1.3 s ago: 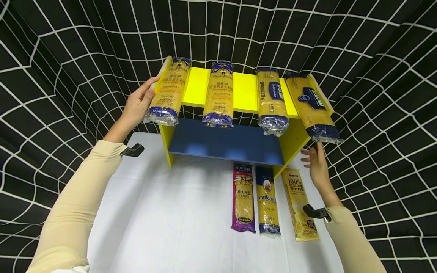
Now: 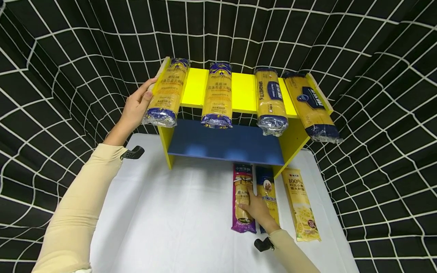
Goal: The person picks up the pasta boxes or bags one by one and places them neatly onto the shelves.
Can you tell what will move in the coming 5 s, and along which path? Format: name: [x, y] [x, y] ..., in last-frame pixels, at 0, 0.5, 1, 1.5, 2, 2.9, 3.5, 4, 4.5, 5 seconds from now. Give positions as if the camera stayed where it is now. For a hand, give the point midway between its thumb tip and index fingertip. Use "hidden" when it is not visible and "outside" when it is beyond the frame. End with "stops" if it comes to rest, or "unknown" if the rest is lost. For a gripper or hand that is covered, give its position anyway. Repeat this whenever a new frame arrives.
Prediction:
purple and red spaghetti bag: [243, 197] [243, 197] [241, 197] [240, 197] [240, 198] [216, 201] [204, 204] [202, 199] [206, 182] [205, 165]
right hand: [248, 194] [247, 193] [246, 193] [245, 199] [245, 200] [223, 204] [212, 208] [210, 203] [212, 186] [210, 169]

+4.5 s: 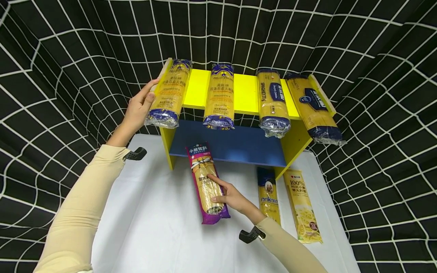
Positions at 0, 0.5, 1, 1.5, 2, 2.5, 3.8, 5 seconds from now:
purple and red spaghetti bag: [208, 183] [206, 166] [203, 157] [203, 157] [203, 157] [196, 153] [181, 145] [181, 147]
right hand: [213, 187] [212, 170] [208, 161] [209, 169] [209, 175] [202, 169] [184, 160] [218, 171]

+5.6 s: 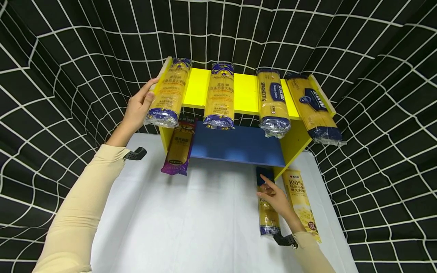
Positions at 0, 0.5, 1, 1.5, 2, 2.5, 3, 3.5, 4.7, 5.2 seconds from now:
blue and yellow Ankara spaghetti bag: [268, 202] [268, 202] [268, 202] [267, 201] [268, 201] [263, 201] [242, 204] [231, 205] [233, 182] [231, 178]
right hand: [263, 184] [275, 199] [274, 207] [270, 204] [272, 202] [269, 202] [248, 206] [239, 208] [240, 186] [237, 182]

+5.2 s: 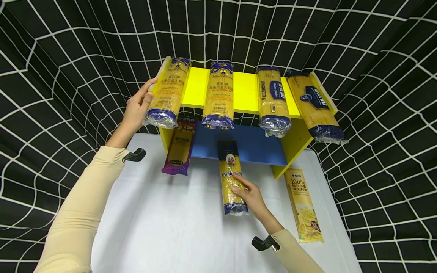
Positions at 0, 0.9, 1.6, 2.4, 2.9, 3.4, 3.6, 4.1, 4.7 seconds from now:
blue and yellow Ankara spaghetti bag: [231, 177] [228, 169] [227, 153] stops
right hand: [237, 182] [233, 185] [233, 167] [234, 164] [252, 168] [276, 178] [288, 183] [315, 201] [312, 205]

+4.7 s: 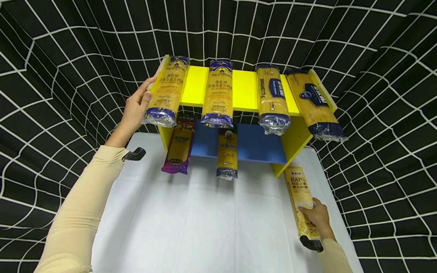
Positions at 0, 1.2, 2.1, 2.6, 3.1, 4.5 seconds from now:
pale yellow 100% pasta bag: [302, 202] [301, 201] [298, 201] [302, 197] [331, 172] [349, 108]
right hand: [312, 203] [306, 197] [304, 201] [309, 197] [337, 178] [352, 138]

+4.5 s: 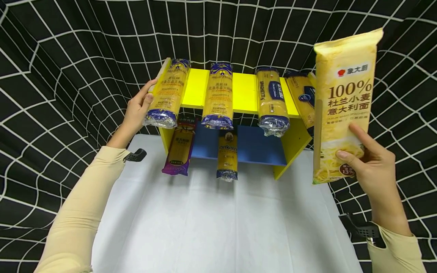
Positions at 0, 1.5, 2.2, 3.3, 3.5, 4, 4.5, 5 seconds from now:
pale yellow 100% pasta bag: [343, 108] [247, 173] [249, 173] [278, 164] [280, 165] [280, 171] stops
right hand: [350, 140] [272, 181] [269, 180] [287, 168] [290, 169] [291, 174] [288, 174] [291, 182]

